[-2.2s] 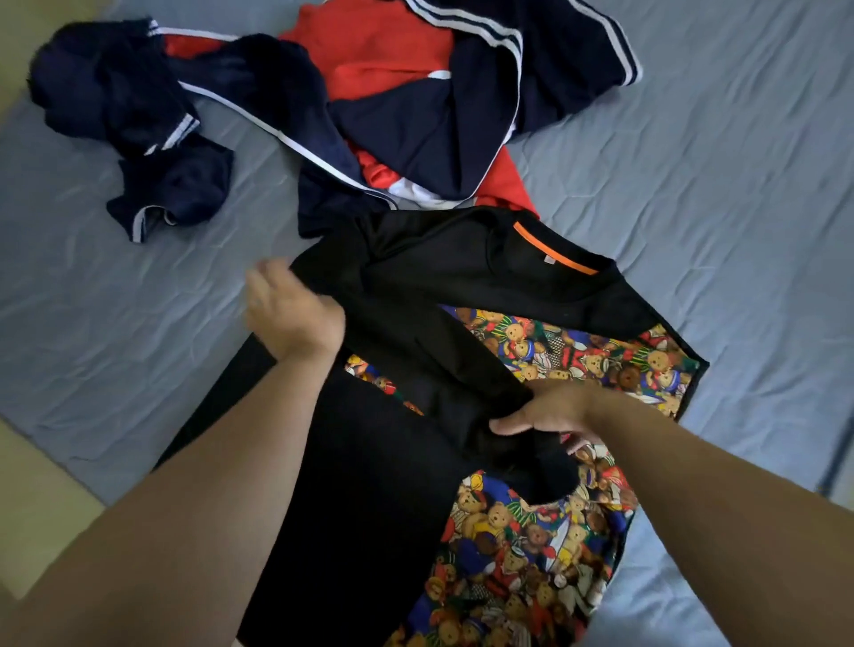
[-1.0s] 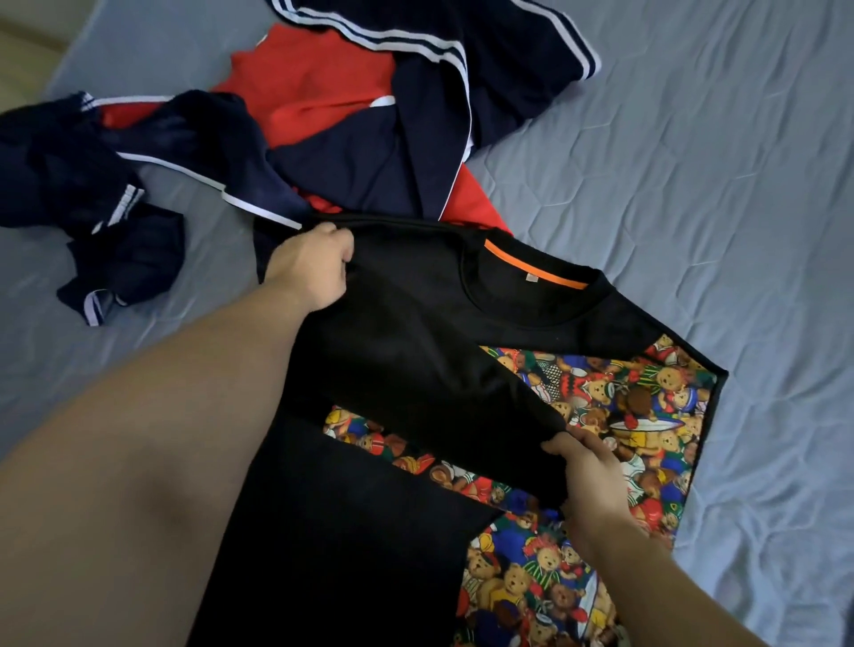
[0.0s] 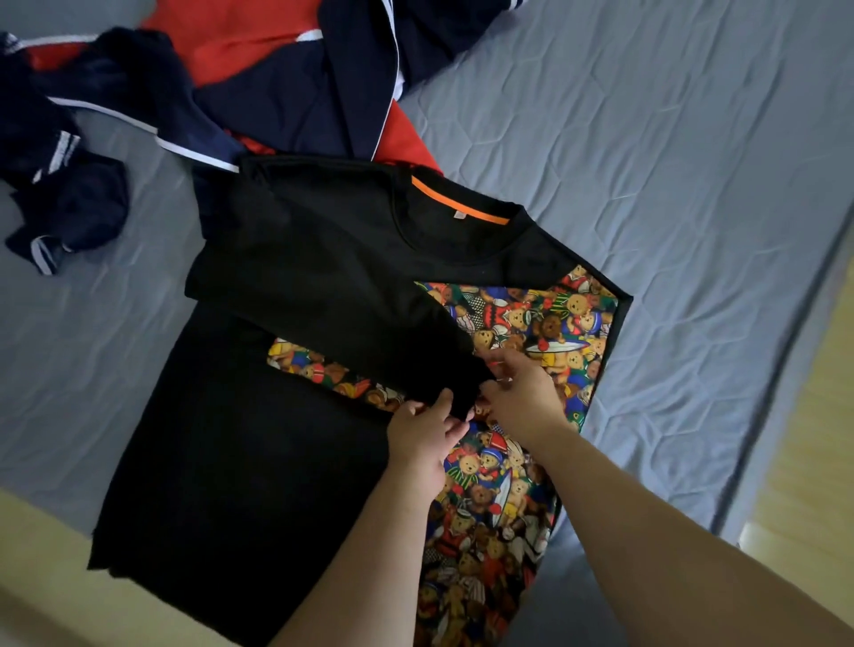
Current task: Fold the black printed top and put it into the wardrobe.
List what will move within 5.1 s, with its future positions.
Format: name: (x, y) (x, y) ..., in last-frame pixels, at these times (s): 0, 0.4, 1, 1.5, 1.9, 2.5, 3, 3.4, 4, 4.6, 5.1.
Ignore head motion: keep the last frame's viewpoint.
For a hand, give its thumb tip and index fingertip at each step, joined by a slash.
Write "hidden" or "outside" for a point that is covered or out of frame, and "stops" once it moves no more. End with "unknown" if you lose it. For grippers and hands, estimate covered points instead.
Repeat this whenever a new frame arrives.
black top with teddy bear print: (367, 394) (371, 397) (382, 389) (390, 386) (399, 382) (411, 342) (355, 456) (351, 476) (366, 485) (463, 473) (492, 397)
left hand: (445, 396)/(440, 399) (480, 408)/(465, 401) (407, 377)/(412, 350) (347, 217)/(368, 164) (319, 211)/(340, 191) (321, 137)/(334, 138) (168, 505)/(199, 441) (174, 556)/(208, 484) (296, 375)/(323, 334) (350, 352)/(379, 315) (332, 287)/(338, 262)
right hand: (491, 381)/(478, 359) (528, 377)/(516, 346) (473, 369)/(480, 342) (509, 281)/(551, 249) (516, 284)/(551, 274) (566, 223)/(629, 201) (461, 600)/(440, 569) outside/(420, 612) (445, 446)/(477, 385) (583, 442)/(595, 414) (646, 289)/(641, 276)

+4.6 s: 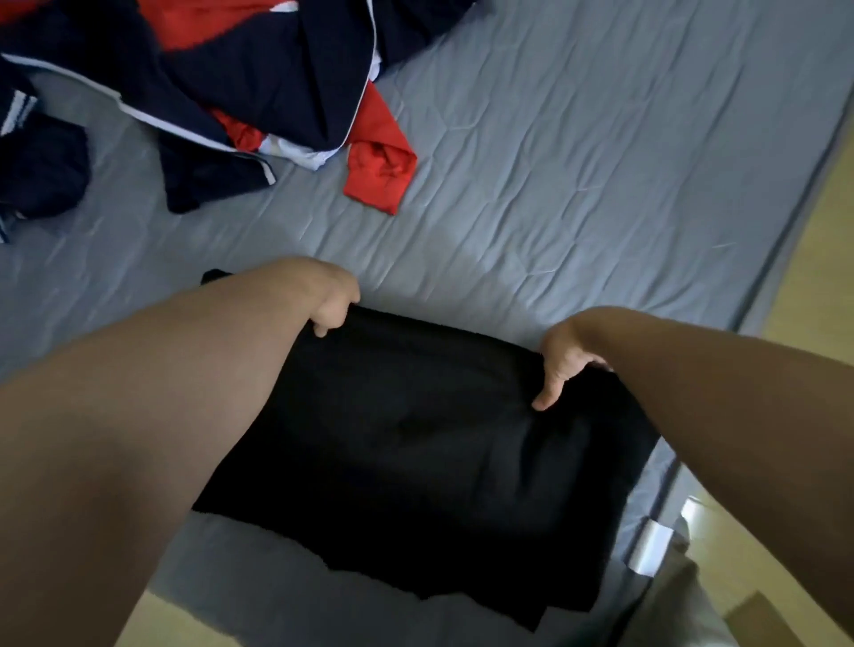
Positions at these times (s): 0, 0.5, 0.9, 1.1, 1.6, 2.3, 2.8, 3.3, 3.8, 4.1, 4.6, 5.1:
black top with teddy bear print: (427, 447) (459, 376) (455, 380) (455, 383) (462, 383) (460, 376) (448, 408) (443, 444) (449, 445) (444, 447) (404, 331) (397, 352)
left hand: (320, 327)/(351, 293) (304, 263)/(311, 238) (451, 295)/(448, 260) (385, 282)/(370, 242) (294, 253)/(263, 235) (305, 279)/(319, 256) (240, 375)/(247, 347) (249, 504)/(277, 465) (380, 418)/(361, 373) (331, 410)/(342, 357) (210, 358)/(218, 318) (268, 447)/(287, 388)
right hand: (541, 417)/(555, 394) (609, 276)/(606, 264) (470, 294)/(483, 258) (539, 289)/(565, 254) (605, 292)/(637, 265) (589, 310)/(574, 279) (636, 394)/(616, 372) (588, 522)/(570, 488) (529, 409)/(546, 373) (543, 421)/(538, 381) (575, 323)/(546, 285) (532, 404)/(501, 337)

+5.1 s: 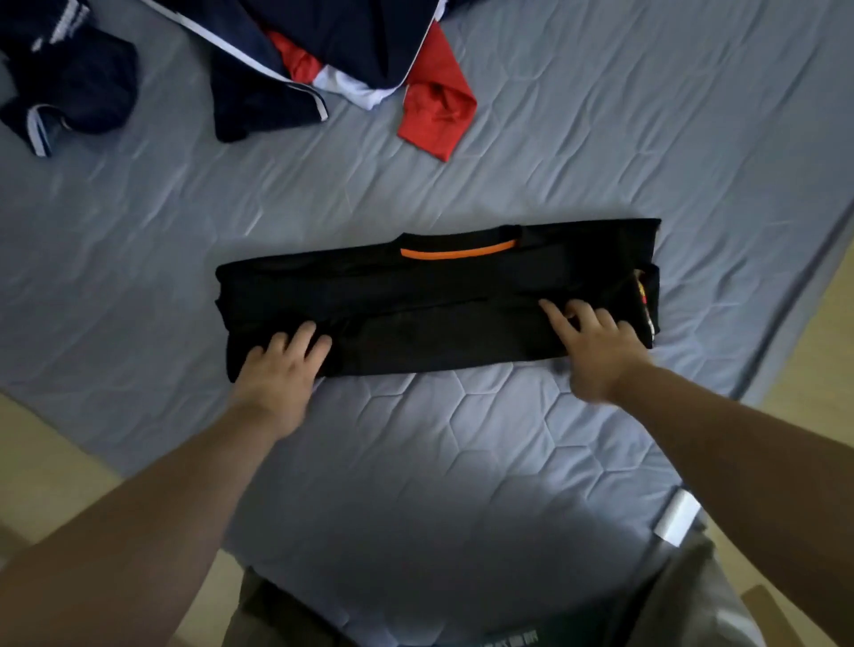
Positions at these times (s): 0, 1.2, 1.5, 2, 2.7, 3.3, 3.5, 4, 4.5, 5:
black top with teddy bear print: (438, 304) (499, 311) (473, 298) (413, 318) (411, 325) hidden hidden hidden hidden hidden
left hand: (300, 388)/(322, 333) (541, 338)/(544, 335) (341, 231)/(407, 264) (341, 292)/(322, 279) (341, 286)/(346, 319) unknown
right hand: (571, 368)/(545, 299) (568, 315)/(626, 302) (383, 304)/(427, 284) (474, 283)/(507, 272) (494, 273)/(513, 299) unknown

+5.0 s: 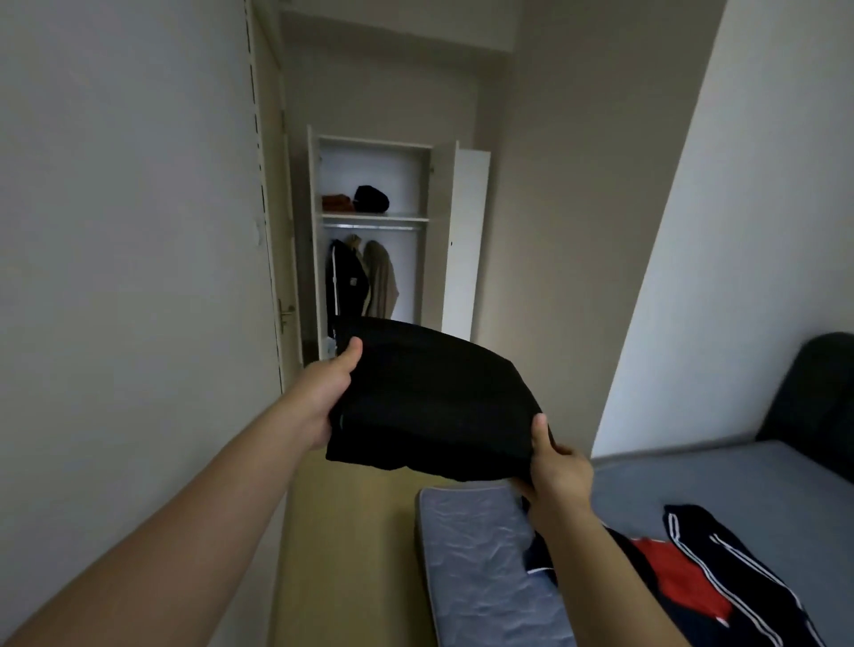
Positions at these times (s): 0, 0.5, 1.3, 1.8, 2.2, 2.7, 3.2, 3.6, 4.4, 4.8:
black top with teddy bear print: (434, 403) (424, 312) (382, 254) (384, 224) (384, 214) (394, 205) (397, 196) (402, 201) (399, 199) (390, 190)
left hand: (366, 334)/(379, 362) (386, 278)/(385, 289) (354, 231)/(357, 239) (365, 208)/(362, 215) (367, 204)/(368, 208) (381, 199)/(381, 201) (389, 194)/(388, 196) (397, 201)/(393, 197) (398, 189)/(396, 193) (407, 189)/(409, 190)
right hand: (535, 416)/(528, 445) (434, 311)/(401, 333) (382, 253)/(384, 259) (390, 220)/(390, 222) (387, 210)/(390, 212) (398, 202)/(400, 204) (405, 196)/(404, 196) (410, 195)/(413, 195) (405, 189)/(406, 193) (415, 189)/(421, 186)

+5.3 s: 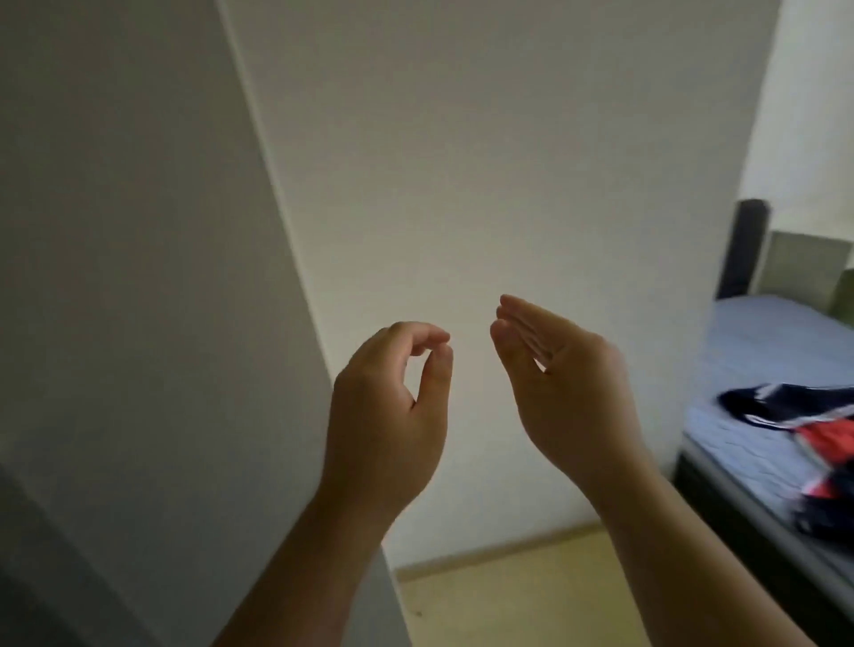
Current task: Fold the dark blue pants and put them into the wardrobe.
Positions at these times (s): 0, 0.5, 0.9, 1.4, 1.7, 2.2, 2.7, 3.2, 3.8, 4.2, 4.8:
dark blue pants with white piping: (830, 507) (830, 507) (830, 507) (830, 507) (830, 507) (830, 507) outside outside outside outside outside
left hand: (440, 343)/(446, 337) outside outside outside outside outside outside outside outside outside outside
right hand: (496, 322)/(499, 292) outside outside outside outside outside outside outside outside outside outside

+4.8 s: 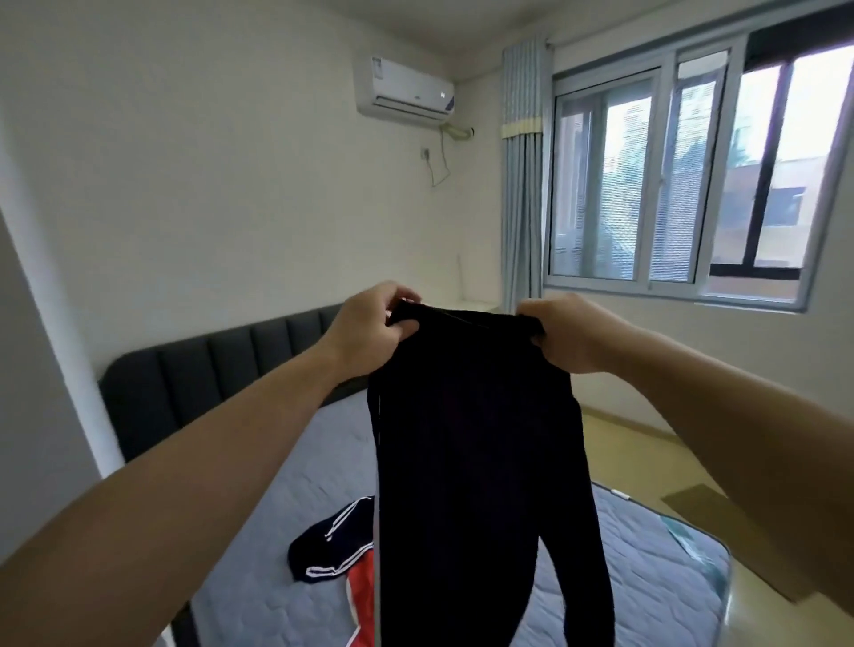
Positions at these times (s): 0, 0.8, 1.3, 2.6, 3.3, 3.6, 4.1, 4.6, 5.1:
dark blue pants with white piping: (474, 474) (458, 477) (487, 489) (468, 471) (479, 480) (488, 489) (518, 507) (497, 495) (491, 509)
left hand: (414, 326)/(417, 303) (437, 338)/(443, 333) (444, 363)/(449, 358) (439, 343)/(440, 323) (442, 340)/(444, 324) (452, 348)/(454, 330) (455, 374)/(464, 369) (460, 345)/(473, 334) (467, 351)/(474, 348)
right hand: (539, 332)/(527, 334) (445, 335)/(458, 345) (464, 348)/(490, 350) (495, 343)/(526, 349) (500, 357)/(517, 349) (509, 370)/(522, 359) (518, 375)/(530, 363) (522, 353)/(534, 341) (515, 362)/(521, 335)

